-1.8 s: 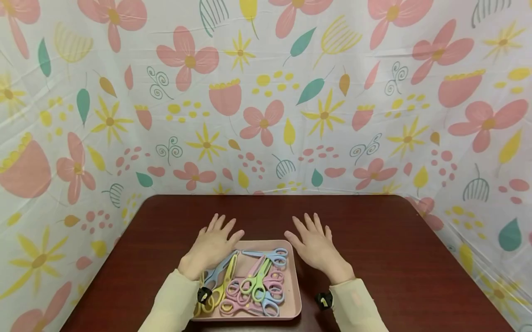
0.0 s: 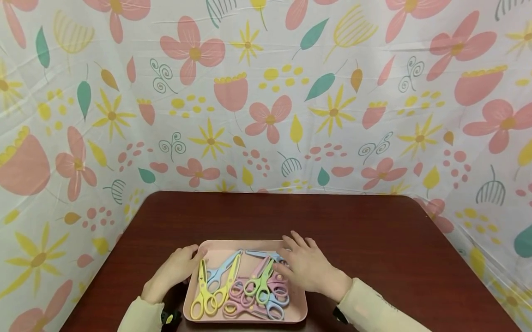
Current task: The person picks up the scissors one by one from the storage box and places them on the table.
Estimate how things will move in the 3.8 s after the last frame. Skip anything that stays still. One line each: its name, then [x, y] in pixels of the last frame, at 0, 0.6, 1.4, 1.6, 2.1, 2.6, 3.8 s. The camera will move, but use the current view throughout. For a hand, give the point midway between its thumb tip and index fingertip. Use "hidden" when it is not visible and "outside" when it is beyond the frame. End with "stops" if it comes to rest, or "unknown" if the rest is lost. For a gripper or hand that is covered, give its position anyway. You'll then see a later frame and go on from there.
light blue scissors: [271, 255] [271, 255] [270, 255] [271, 256] [271, 255] [271, 255] [296, 226]
left hand: [214, 249] [213, 258] [207, 267] stops
right hand: [284, 258] [285, 260] [293, 257] [294, 259] [294, 259] [296, 261] [316, 232]

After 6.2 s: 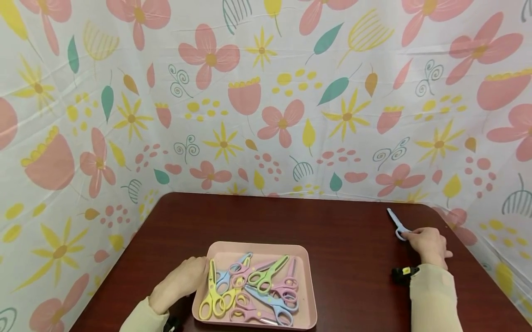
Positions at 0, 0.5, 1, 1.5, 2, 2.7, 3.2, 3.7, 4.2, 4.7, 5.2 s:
right hand: [413, 237] [412, 236] [418, 221] [409, 208] [380, 206] [334, 217] [306, 246] [300, 268] [296, 281] [295, 290] [297, 292]

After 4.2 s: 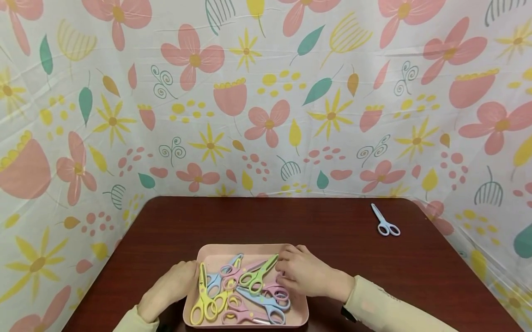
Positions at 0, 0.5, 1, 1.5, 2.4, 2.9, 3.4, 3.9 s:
pink scissors: [266, 290] [266, 290] [266, 290] [268, 290] [271, 291] [273, 291] [276, 289] [286, 269]
right hand: [287, 278] [286, 288] [288, 290] [291, 289] [296, 294] [299, 294] [307, 289] [317, 272]

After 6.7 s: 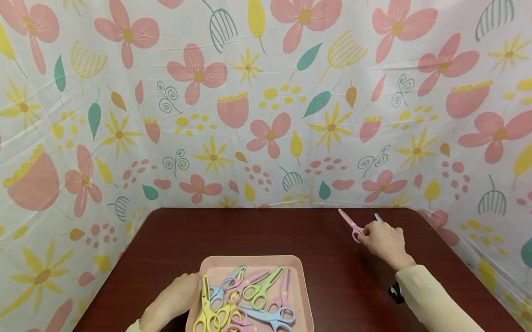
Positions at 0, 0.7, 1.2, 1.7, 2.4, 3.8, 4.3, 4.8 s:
right hand: [371, 239] [371, 239] [371, 236] [371, 237] [370, 230] [319, 242] [293, 264] [290, 312]

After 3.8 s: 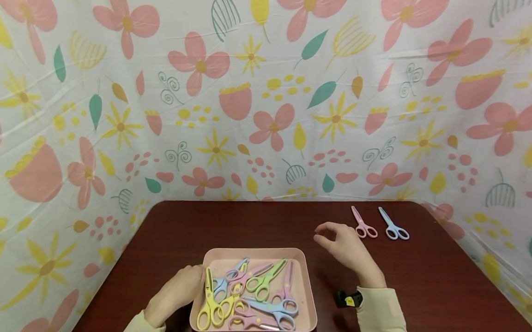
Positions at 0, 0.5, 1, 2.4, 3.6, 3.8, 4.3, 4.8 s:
light blue scissors: [270, 309] [270, 309] [270, 309] [273, 304] [285, 268] [294, 251] [319, 220] [334, 200]
right hand: [323, 235] [297, 258] [294, 305] [301, 311] [311, 276] [317, 261] [338, 232] [347, 211]

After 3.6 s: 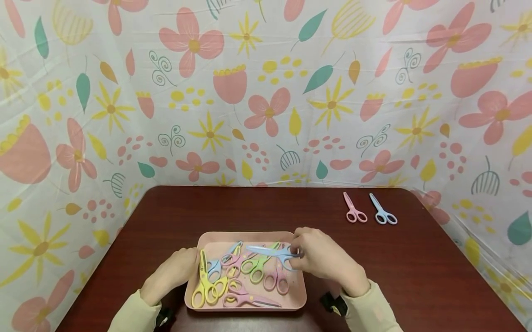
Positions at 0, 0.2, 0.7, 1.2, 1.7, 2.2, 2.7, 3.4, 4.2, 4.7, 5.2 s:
light blue scissors: [277, 253] [286, 237] [311, 208] [326, 189] [331, 193] [329, 200] [328, 205] [328, 206] [324, 201] stops
right hand: [301, 260] [308, 247] [329, 219] [339, 199] [342, 202] [340, 208] [340, 215] [338, 217] [324, 204] [304, 213] [282, 225]

